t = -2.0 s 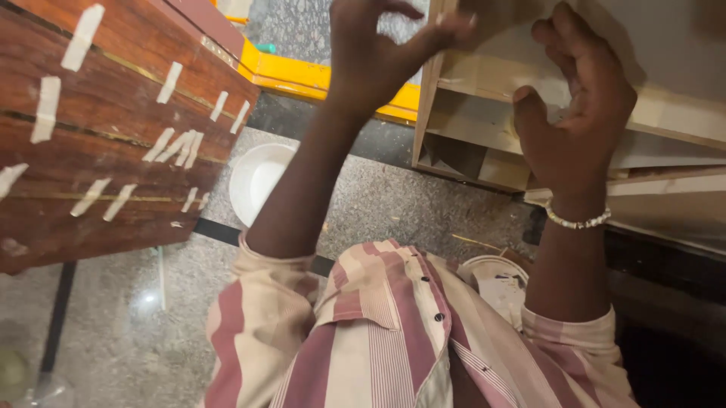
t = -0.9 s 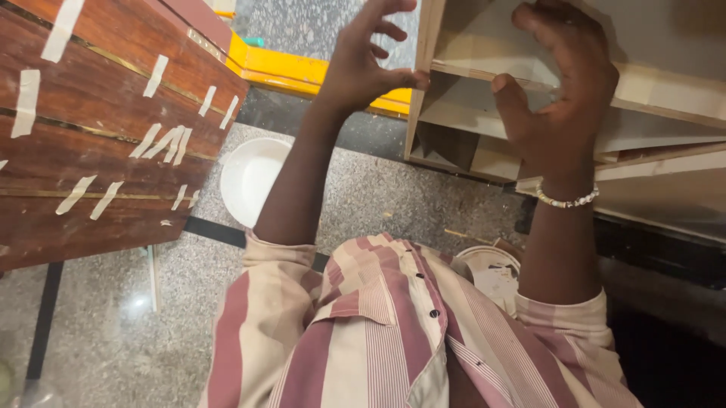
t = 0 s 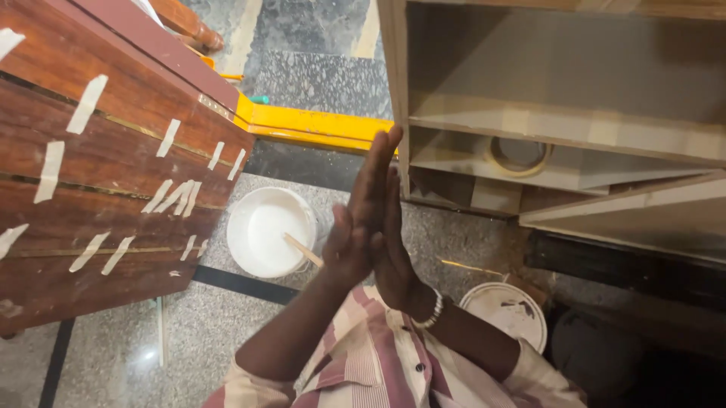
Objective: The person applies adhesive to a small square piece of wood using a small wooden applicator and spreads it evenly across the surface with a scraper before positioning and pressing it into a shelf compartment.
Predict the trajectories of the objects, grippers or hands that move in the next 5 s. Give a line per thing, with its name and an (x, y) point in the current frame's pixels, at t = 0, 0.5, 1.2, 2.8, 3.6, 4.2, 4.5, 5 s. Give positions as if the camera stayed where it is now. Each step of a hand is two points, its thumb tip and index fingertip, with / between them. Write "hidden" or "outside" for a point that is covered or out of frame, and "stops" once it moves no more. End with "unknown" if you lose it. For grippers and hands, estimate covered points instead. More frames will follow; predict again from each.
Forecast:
roll of masking tape: (520, 154) (520, 154) (520, 154) (520, 154) (520, 154) (520, 154) (508, 152) (406, 133)
left hand: (355, 226)/(379, 146) (446, 257)/(439, 188) (378, 74)/(380, 85) (407, 49)/(403, 34) (259, 164)/(316, 213) (378, 224)/(383, 213) (363, 210)/(367, 227) (412, 168)/(396, 140)
right hand: (385, 239)/(395, 182) (439, 256)/(451, 177) (479, 14)/(460, 14) (415, 200)/(428, 136) (325, 253)/(301, 203) (480, 165)/(499, 125) (492, 185)/(503, 139) (422, 216)/(437, 163)

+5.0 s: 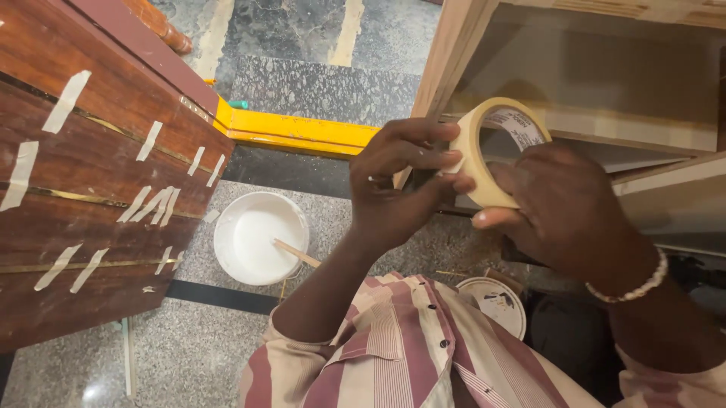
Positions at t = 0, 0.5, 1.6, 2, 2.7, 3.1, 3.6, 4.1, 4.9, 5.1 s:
roll of masking tape: (503, 151) hidden hidden hidden (509, 121) (424, 178) (487, 41) (495, 60) (443, 219) (438, 223)
left hand: (462, 179)/(448, 151) (389, 16)/(389, 24) (485, 5)/outside (481, 8)/outside (473, 46)/outside (421, 103)/(423, 99) (431, 24)/(425, 6) (460, 47)/(424, 6) (405, 175)/(437, 155) (431, 195)/(439, 170)
right hand: (476, 226)/(489, 172) (555, 34)/(554, 40) (527, 1)/outside outside (520, 146)/(537, 119) (461, 182)/(490, 99) (486, 22)/(486, 16) (485, 39)/(479, 32) (444, 226)/(489, 129) (440, 231)/(477, 139)

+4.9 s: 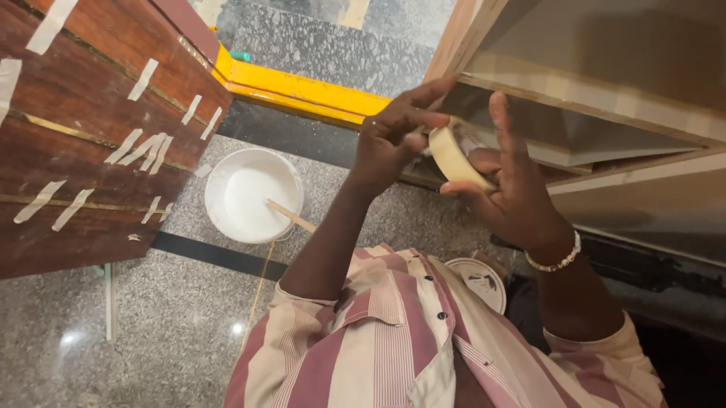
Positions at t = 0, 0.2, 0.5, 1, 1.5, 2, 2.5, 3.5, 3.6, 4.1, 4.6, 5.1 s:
roll of masking tape: (463, 156) (462, 162) (545, 119) (561, 90) (578, 59) (568, 58) (623, 33) (617, 3) (651, 38) stops
left hand: (414, 134)/(446, 121) (436, 159)/(446, 136) (405, 97)/(404, 91) (438, 57)/(437, 48) (470, 84)/(449, 50) (478, 72)/(464, 49) (481, 23)/(454, 21) (466, 45)/(446, 11) (472, 65)/(454, 27) (409, 163)/(429, 137) (451, 171)/(492, 160) (547, 187)/(559, 141)
right hand: (444, 191)/(501, 96) (440, 197)/(488, 106) (493, 153)/(499, 127) (510, 82)/(522, 73) (512, 71)/(517, 69) (514, 89)/(514, 87) (600, 67)/(620, 25) (589, 20)/outside (558, 45)/outside (426, 230)/(429, 162) (444, 251)/(471, 171) (586, 198)/(538, 153)

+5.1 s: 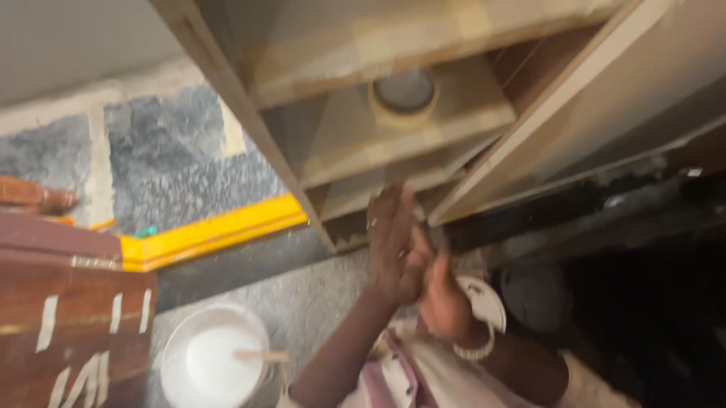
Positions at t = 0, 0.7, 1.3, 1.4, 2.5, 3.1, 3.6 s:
left hand: (424, 242)/(408, 196) (371, 235)/(408, 220) (379, 242)/(404, 217) (360, 235)/(403, 216) (334, 316)/(324, 325) (340, 281)/(334, 289) (585, 83)/outside
right hand: (450, 253)/(402, 211) (419, 273)/(391, 190) (430, 340)/(404, 226) (449, 326)/(412, 229) outside outside outside

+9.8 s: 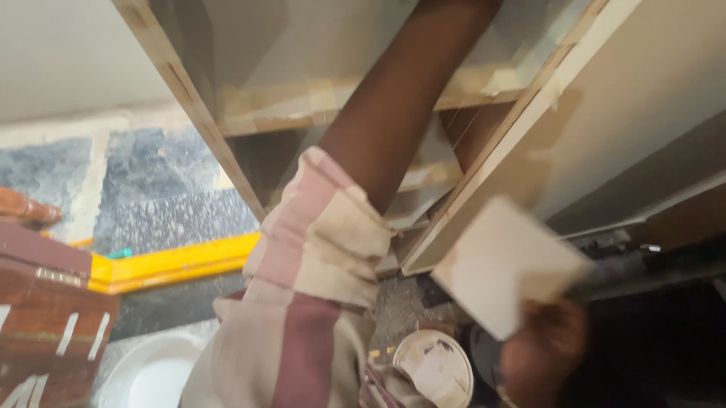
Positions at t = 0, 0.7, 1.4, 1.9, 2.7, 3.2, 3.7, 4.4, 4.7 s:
small square wood laminate piece: (508, 266) (486, 114) outside outside hidden hidden hidden hidden hidden
left hand: (491, 17)/outside outside outside (517, 45)/(518, 52) outside outside outside outside outside
right hand: (534, 304)/(549, 303) outside outside outside outside outside outside outside outside

